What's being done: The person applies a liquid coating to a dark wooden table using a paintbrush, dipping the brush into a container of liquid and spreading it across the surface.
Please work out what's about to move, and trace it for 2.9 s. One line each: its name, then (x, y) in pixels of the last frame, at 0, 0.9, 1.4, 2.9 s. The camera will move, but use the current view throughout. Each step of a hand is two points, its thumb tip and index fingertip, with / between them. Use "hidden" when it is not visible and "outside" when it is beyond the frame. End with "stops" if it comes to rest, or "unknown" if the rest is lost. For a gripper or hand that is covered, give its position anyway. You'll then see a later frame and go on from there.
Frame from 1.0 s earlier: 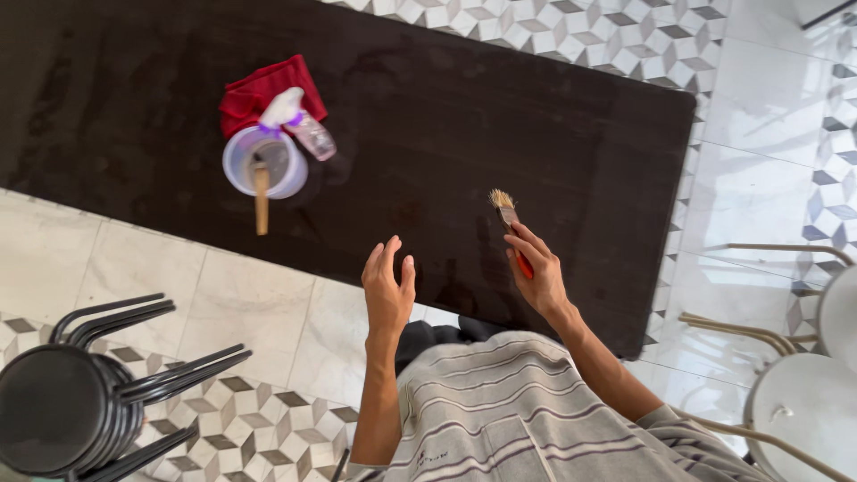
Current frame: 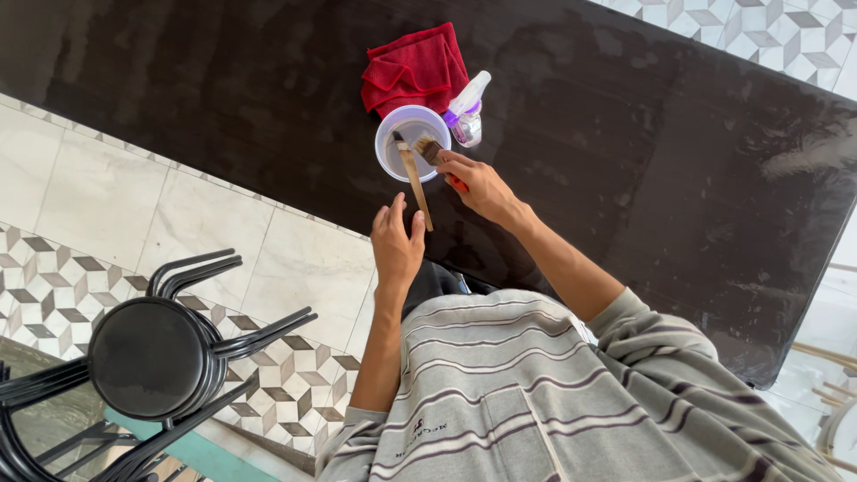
red-handled paintbrush: (442, 162) (425, 165) stops
long wooden-handled brush: (414, 179) (414, 179) (431, 210) (430, 193)
left hand: (421, 214)/(402, 194) (438, 227)/(410, 199) (411, 234)/(389, 212) (393, 220)/(375, 196)
right hand: (449, 180)/(440, 169) (433, 224)/(416, 199) (435, 231)/(422, 209) (436, 210)/(437, 196)

